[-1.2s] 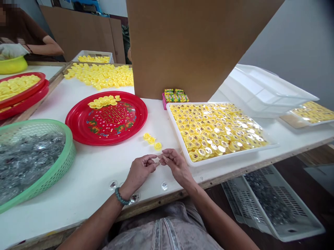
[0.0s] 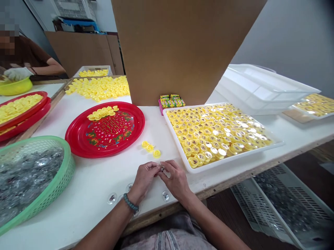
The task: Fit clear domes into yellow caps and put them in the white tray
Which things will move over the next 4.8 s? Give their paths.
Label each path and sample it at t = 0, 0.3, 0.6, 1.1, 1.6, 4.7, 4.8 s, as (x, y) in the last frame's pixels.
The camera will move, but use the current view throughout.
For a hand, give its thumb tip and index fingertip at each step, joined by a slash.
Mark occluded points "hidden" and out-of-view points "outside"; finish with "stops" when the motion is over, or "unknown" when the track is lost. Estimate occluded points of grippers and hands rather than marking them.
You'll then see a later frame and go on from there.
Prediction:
yellow cap: (157, 153) (157, 154) (156, 154) (155, 157) (158, 163) (249, 150) (209, 171)
clear plastic dome: (162, 169) (161, 155) (158, 154) (158, 158) (159, 163) (246, 151) (207, 171)
left hand: (162, 166)/(163, 169) (154, 158)/(153, 155) (153, 157)/(154, 152) (153, 156)/(155, 154) (159, 160)/(156, 159) (157, 174)/(155, 173) (160, 178)/(157, 172)
right hand: (161, 171)/(159, 164) (161, 157)/(159, 149) (159, 155)/(154, 150) (159, 159)/(154, 158) (161, 165)/(160, 149) (248, 153)/(247, 146) (209, 175)/(205, 167)

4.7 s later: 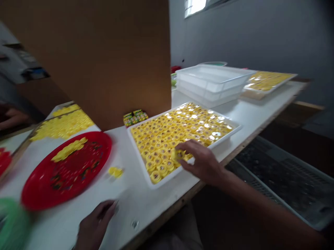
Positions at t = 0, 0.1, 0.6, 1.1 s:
yellow cap: (177, 156) (147, 189) (116, 209) (116, 207)
clear plastic dome: (178, 156) (148, 189) (118, 208) hidden
left hand: (113, 206)/(113, 205) (115, 210)/(115, 203) (111, 215)/(118, 201) (112, 211)/(117, 200)
right hand: (182, 157)/(177, 151) (153, 192)/(144, 186) (119, 214)/(114, 203) (120, 209)/(118, 206)

